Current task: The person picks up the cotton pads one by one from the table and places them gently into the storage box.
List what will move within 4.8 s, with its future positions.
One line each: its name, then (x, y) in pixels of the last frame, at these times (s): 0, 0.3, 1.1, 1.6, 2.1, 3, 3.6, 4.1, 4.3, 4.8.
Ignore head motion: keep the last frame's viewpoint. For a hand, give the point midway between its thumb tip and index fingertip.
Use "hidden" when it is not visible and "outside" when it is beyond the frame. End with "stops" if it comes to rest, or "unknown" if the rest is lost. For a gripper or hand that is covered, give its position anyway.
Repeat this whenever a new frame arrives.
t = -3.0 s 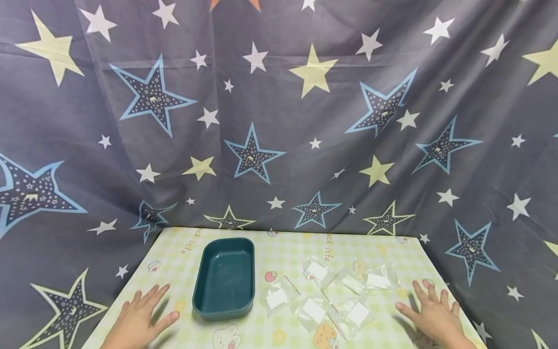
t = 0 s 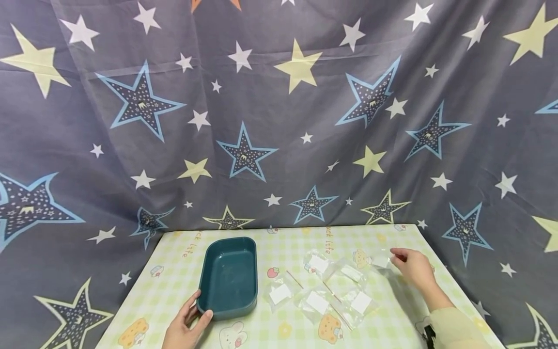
cotton pad in clear bag: (381, 260) (352, 254) (235, 267) (224, 287) (232, 287) stops
cotton pad in clear bag: (318, 264) (318, 264) (318, 264) (318, 264) (318, 264) (318, 264) (315, 263) (314, 261) (311, 257) (289, 243)
right hand: (383, 252) (348, 240) (230, 264) (222, 278) (246, 268) (318, 256) (312, 263) (313, 260) (308, 256) (287, 244)

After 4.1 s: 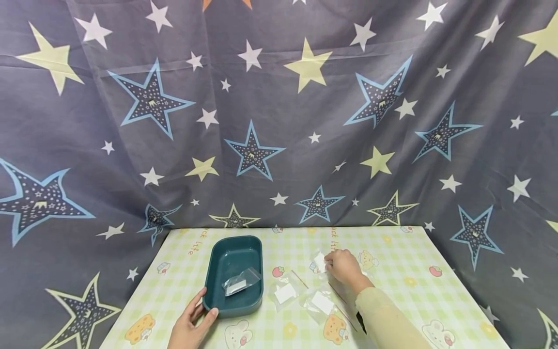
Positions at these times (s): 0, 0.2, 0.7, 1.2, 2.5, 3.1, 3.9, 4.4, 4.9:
cotton pad in clear bag: (320, 262) (317, 257) (295, 243) (253, 255) (242, 268) stops
right hand: (318, 260) (314, 256) (293, 243) (253, 256) (258, 264) (318, 258) (364, 264) (356, 273) (357, 275)

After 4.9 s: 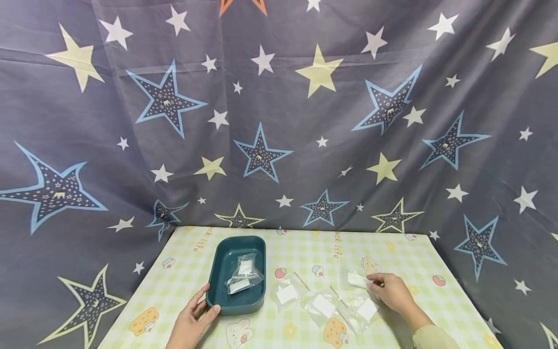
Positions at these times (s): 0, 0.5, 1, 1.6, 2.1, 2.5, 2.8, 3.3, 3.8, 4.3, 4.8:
cotton pad in clear bag: (357, 280) (358, 280) (359, 276) (345, 267) (320, 260) (288, 260) (258, 269) (240, 278) (237, 281) (240, 283) (245, 286)
right hand: (359, 279) (360, 278) (361, 274) (345, 265) (322, 258) (291, 258) (266, 265) (247, 273) (236, 285) (237, 289) (257, 280)

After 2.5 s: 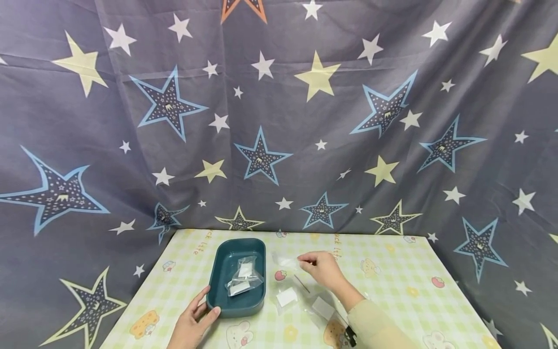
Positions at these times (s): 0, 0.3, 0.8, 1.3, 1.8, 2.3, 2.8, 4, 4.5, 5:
cotton pad in clear bag: (288, 262) (259, 271) (240, 280) (238, 283) (240, 285) (245, 289) stops
right hand: (291, 260) (266, 267) (247, 275) (236, 287) (237, 291) (257, 282) (334, 265) (353, 296) stops

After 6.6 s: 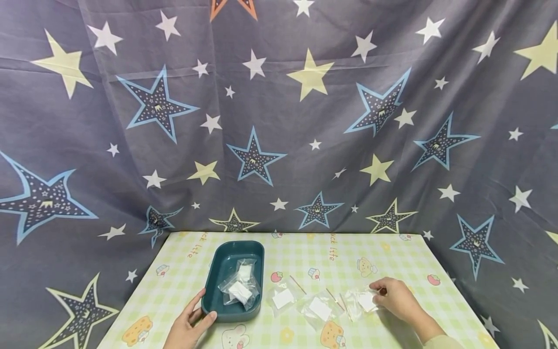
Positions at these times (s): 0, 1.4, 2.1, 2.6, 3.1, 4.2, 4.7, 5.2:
cotton pad in clear bag: (367, 302) (333, 263) (308, 262) (298, 264) (286, 267) (241, 284) (232, 295) (230, 300)
right hand: (363, 292) (338, 259) (312, 258) (303, 258) (291, 260) (246, 276) (235, 285) (232, 290)

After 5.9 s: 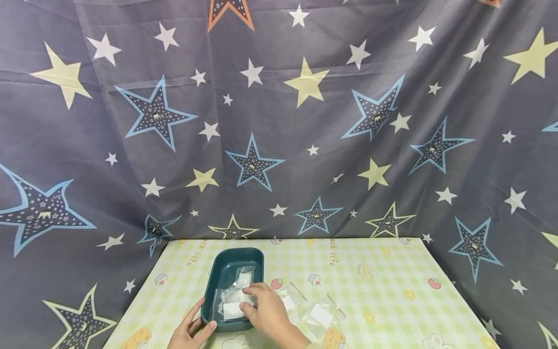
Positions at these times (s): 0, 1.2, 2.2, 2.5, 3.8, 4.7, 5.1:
right hand: (236, 296) (338, 286) (316, 306) (311, 311) (328, 316) (334, 317) (332, 314)

